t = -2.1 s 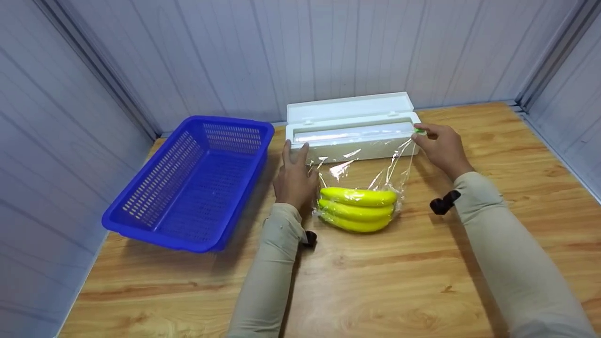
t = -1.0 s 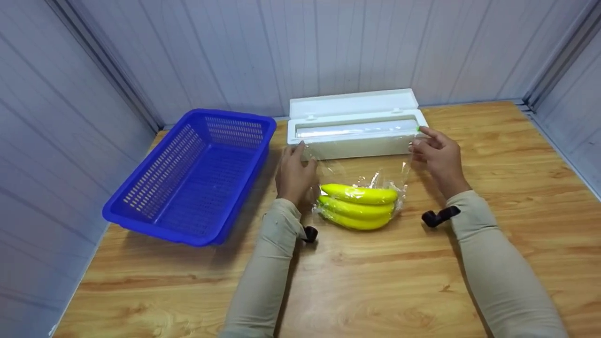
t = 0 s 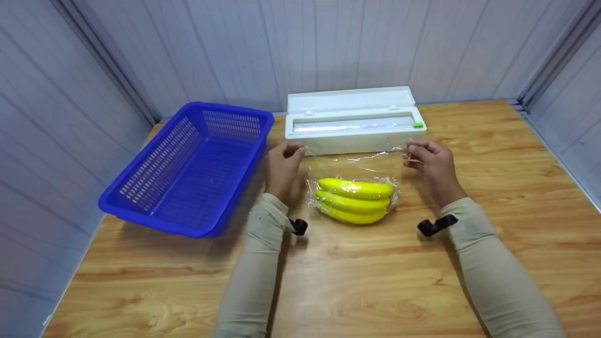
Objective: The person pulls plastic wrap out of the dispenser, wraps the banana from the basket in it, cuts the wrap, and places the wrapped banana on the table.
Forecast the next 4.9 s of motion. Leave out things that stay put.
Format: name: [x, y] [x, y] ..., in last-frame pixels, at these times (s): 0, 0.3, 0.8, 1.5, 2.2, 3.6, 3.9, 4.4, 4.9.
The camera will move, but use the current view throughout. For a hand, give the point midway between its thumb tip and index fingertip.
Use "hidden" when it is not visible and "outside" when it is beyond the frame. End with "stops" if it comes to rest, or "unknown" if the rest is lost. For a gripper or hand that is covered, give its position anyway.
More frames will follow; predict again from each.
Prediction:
left hand: [302, 147] [302, 148] [301, 147] [299, 148] [293, 143] [309, 163] [316, 165] [318, 160] [321, 159]
right hand: [404, 143] [411, 148] [419, 155] [417, 161] [416, 164] [420, 156] [417, 151] [409, 155] [362, 186]

